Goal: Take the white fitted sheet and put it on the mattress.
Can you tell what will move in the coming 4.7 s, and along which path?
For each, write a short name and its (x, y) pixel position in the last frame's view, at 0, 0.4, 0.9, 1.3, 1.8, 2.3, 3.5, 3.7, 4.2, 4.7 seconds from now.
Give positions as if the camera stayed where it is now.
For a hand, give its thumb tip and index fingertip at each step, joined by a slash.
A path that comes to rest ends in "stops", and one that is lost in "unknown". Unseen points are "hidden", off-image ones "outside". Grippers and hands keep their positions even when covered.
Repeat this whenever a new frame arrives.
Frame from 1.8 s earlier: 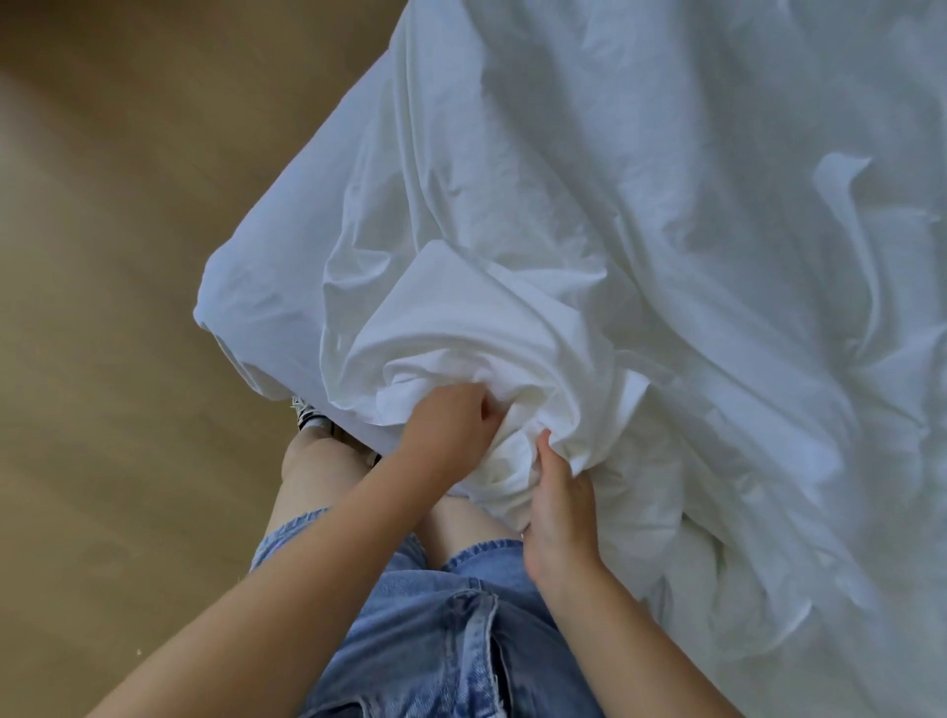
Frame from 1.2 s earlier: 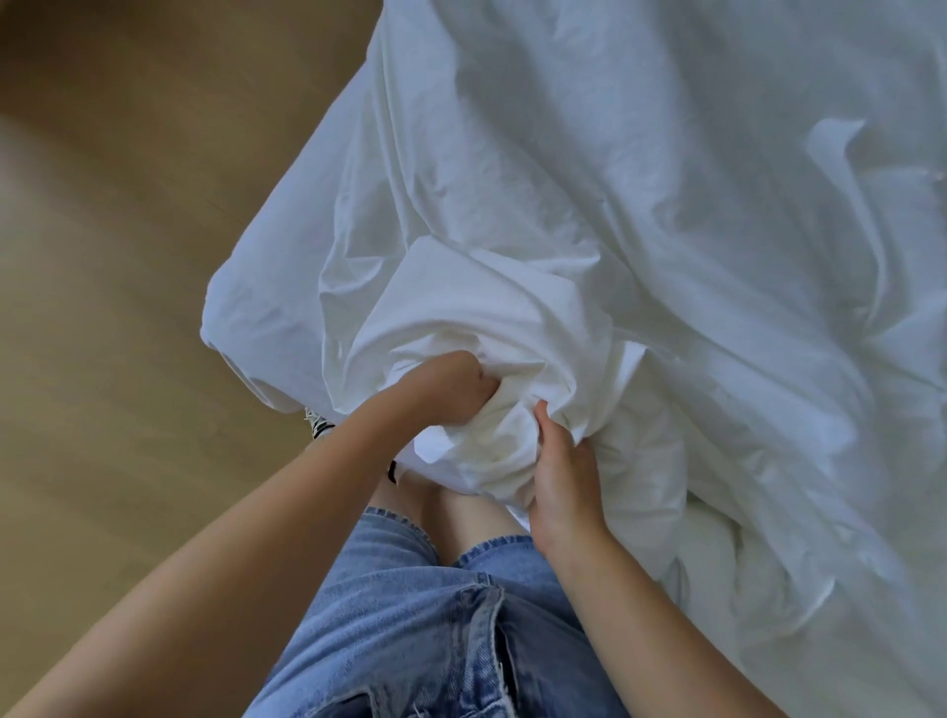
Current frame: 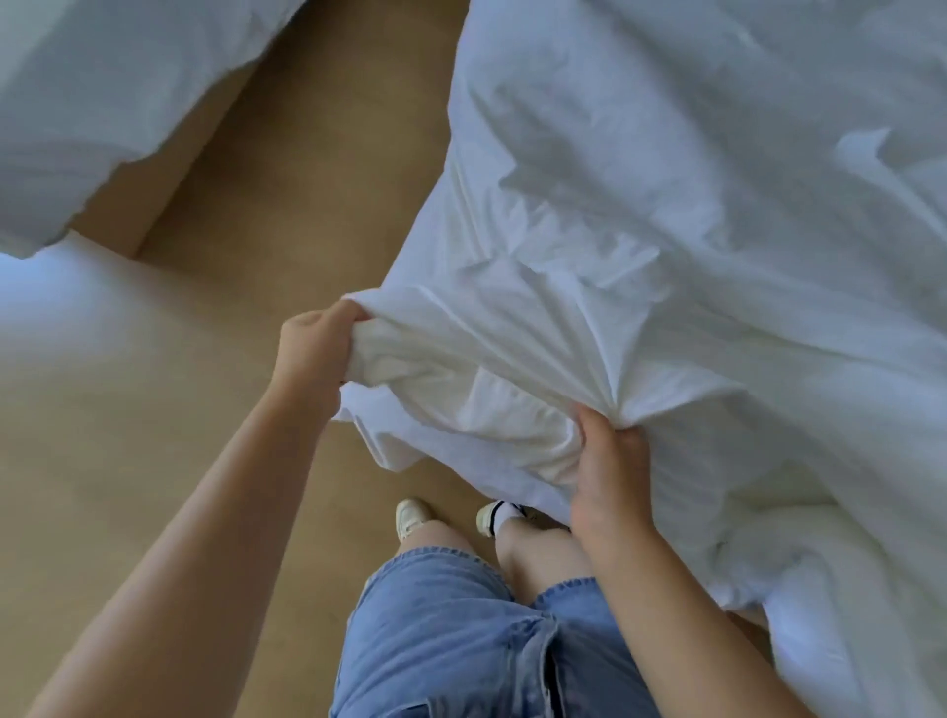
white fitted sheet: (681, 281) (515, 381) (518, 411) (465, 414) (420, 416) (504, 369) (419, 402) (426, 397) (433, 406) (477, 410)
left hand: (361, 316)/(366, 328) (301, 542)/(257, 586) (257, 538)/(224, 555) (293, 545)/(279, 575) (310, 529)/(317, 508) (361, 459)/(345, 469) (237, 492)/(225, 499) (265, 489)/(260, 490) (253, 492)/(229, 479) (374, 474)/(366, 476)
right hand: (568, 404)/(565, 394) (462, 504)/(465, 482) (539, 574)/(550, 552) (334, 500)/(353, 462) (365, 483)/(392, 493) (429, 455)/(442, 458) (341, 463)/(365, 463) (312, 473)/(344, 481) (383, 489)/(383, 506) (422, 489)/(435, 486)

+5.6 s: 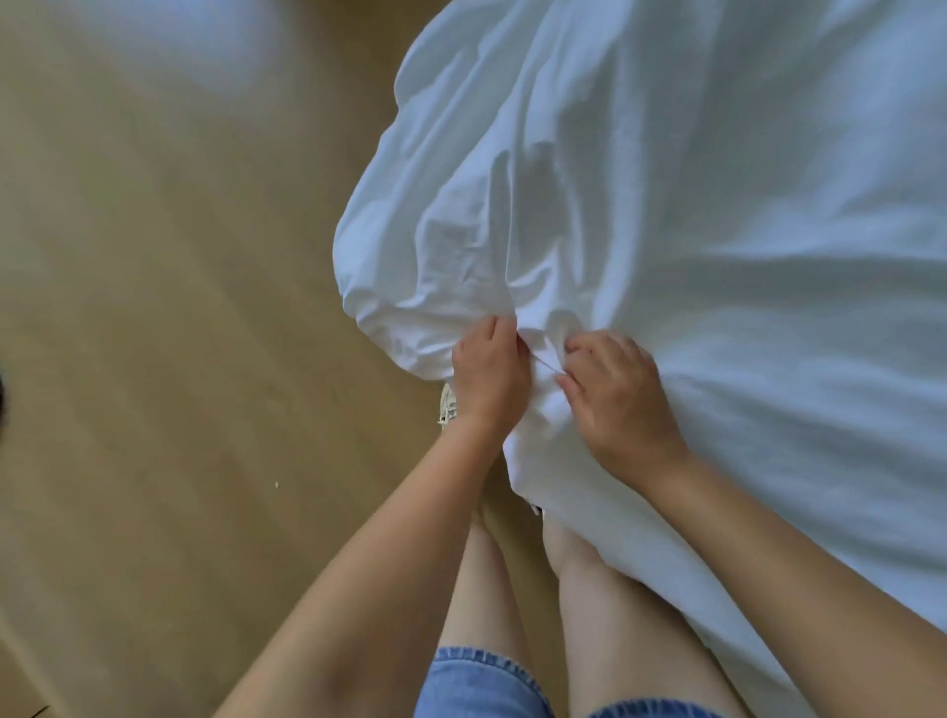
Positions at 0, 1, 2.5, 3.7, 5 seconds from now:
white fitted sheet: (681, 281) (791, 342) outside outside outside
left hand: (509, 336)/(509, 340) (670, 475)/(641, 457) outside outside outside
right hand: (566, 375)/(578, 377) (749, 517)/(787, 449) outside outside outside

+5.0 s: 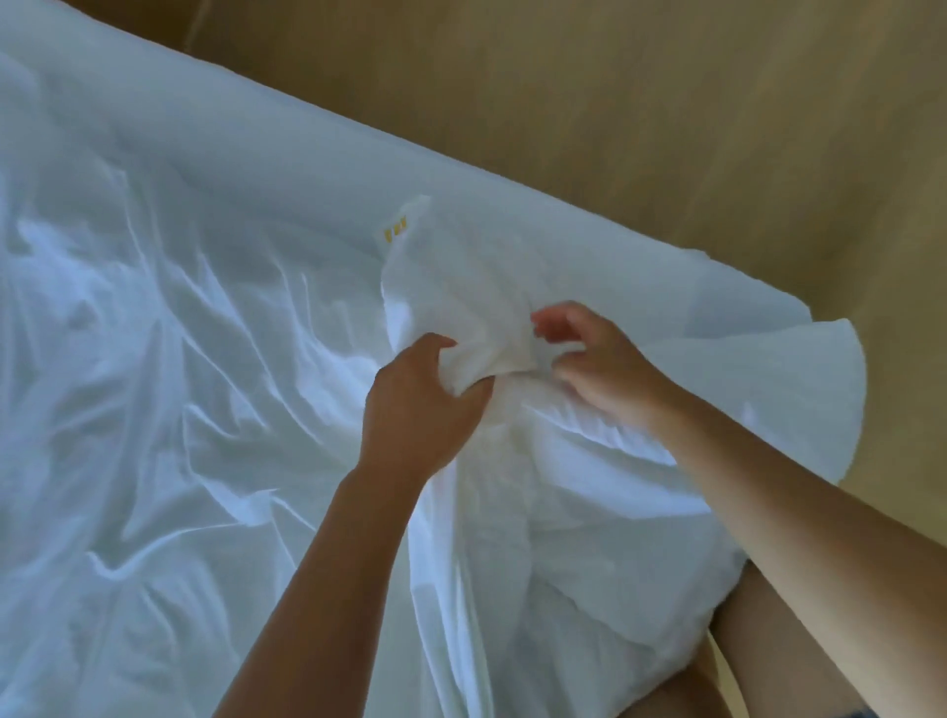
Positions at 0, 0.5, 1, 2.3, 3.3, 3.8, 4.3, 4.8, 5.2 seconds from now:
white fitted sheet: (326, 444) (363, 395) (390, 407) (422, 435) (373, 430) (393, 416) (422, 409) (491, 426) (509, 430)
left hand: (472, 367)/(453, 338) (585, 356)/(560, 342) (606, 389)/(593, 405) (648, 421)/(624, 403) (519, 366)/(516, 332) (579, 361)/(554, 354) (591, 365)/(607, 360) (690, 370)/(690, 367) (672, 354)/(649, 363)
right hand: (554, 361)/(520, 325) (560, 340)/(554, 355) (597, 323)/(597, 328) (631, 318)/(633, 315) (598, 428)/(572, 411) (606, 349)/(624, 343) (642, 328)/(659, 325) (819, 356)/(889, 388) (760, 463)/(754, 394)

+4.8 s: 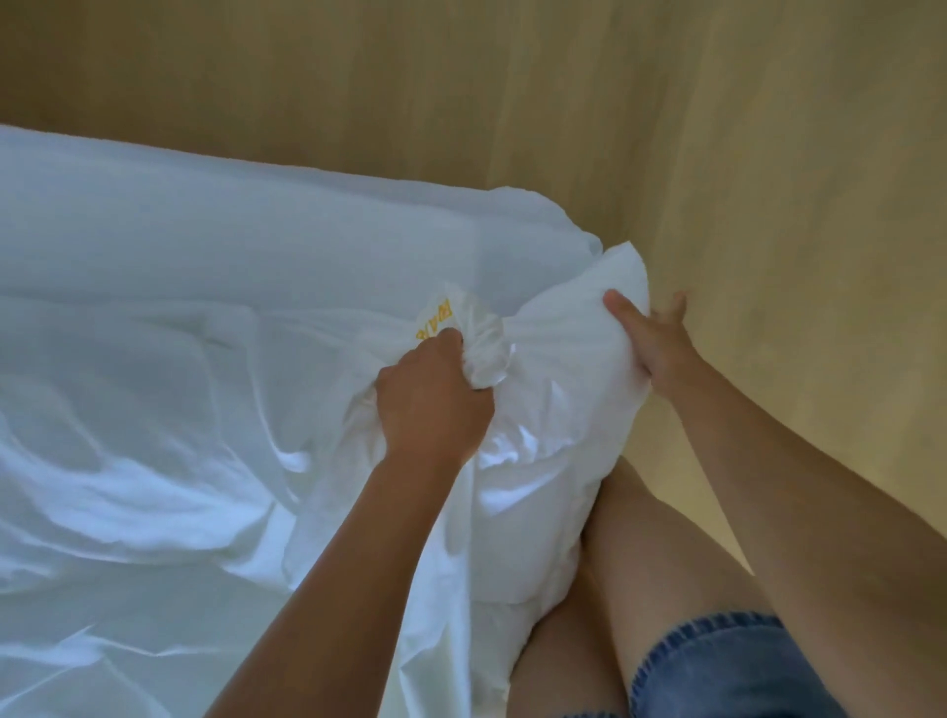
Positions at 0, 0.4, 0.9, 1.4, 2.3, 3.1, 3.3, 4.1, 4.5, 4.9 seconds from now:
white fitted sheet: (281, 489) (243, 536) (203, 572) (118, 654) (183, 588) (196, 505) (218, 514) (252, 556) (274, 549) (241, 556)
left hand: (465, 363)/(458, 364) (429, 363)/(401, 385) (417, 390)/(391, 401) (343, 472)/(328, 486) (407, 402)/(392, 348) (405, 367)/(414, 353) (418, 371)/(432, 353) (482, 441)/(480, 430) (439, 462)/(439, 457) (408, 416)/(394, 422)
right hand: (600, 292)/(674, 294) (530, 455)/(510, 387) (430, 430)/(455, 391) (361, 482)/(359, 467) (458, 425)/(474, 443) (535, 430)/(542, 439) (546, 434)/(545, 435) (478, 365)/(486, 395) (521, 402)/(517, 404) (421, 383)/(418, 373)

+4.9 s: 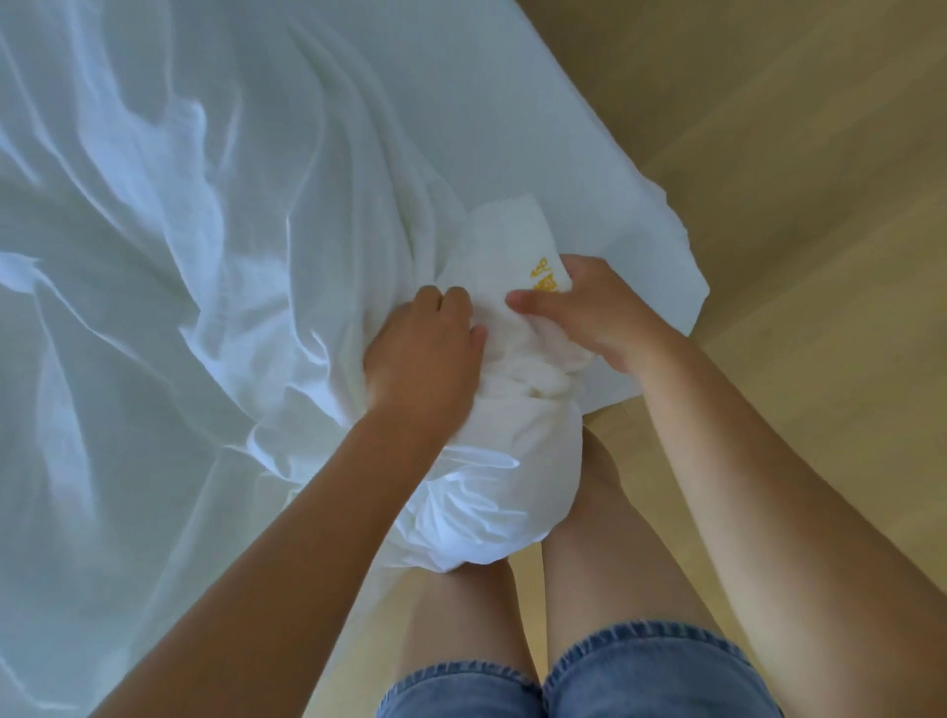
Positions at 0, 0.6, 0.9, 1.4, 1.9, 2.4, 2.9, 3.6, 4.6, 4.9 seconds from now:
white fitted sheet: (252, 311) (252, 347) (250, 358) (265, 360) (274, 365) (271, 373) (265, 418) (277, 346) (274, 432) (345, 381)
left hand: (475, 313)/(455, 308) (475, 380)/(465, 384) (489, 343)/(457, 320) (494, 430)/(494, 434) (510, 353)/(462, 319) (499, 343)/(481, 334) (454, 403)/(439, 382) (456, 321)/(371, 368) (531, 515)/(523, 488) (536, 564)/(545, 552)
right hand: (506, 295)/(509, 286) (491, 327)/(493, 300) (487, 332)/(484, 307) (534, 348)/(527, 324) (565, 364)/(540, 339) (522, 363)/(520, 348) (472, 342)/(467, 356) (542, 143)/(572, 196) (287, 249)/(281, 250) outside/(643, 46)

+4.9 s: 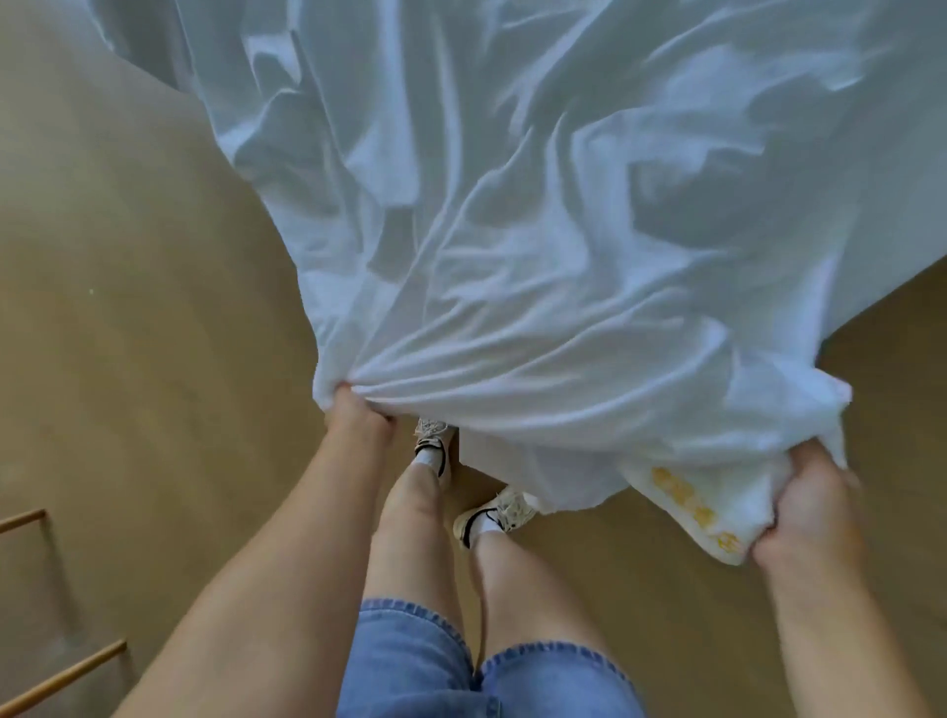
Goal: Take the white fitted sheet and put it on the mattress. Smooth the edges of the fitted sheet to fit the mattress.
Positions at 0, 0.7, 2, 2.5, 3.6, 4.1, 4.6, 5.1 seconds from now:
white fitted sheet: (518, 222) (585, 262) (603, 361) (616, 371) outside outside outside outside
left hand: (363, 363)/(365, 373) (577, 412)/(590, 418) (633, 567)/(605, 547) (713, 618)/(666, 580) outside outside outside outside
right hand: (783, 420)/(756, 428) (732, 516)/(729, 495) (667, 434)/(658, 426) (745, 562)/(747, 561) outside outside outside outside

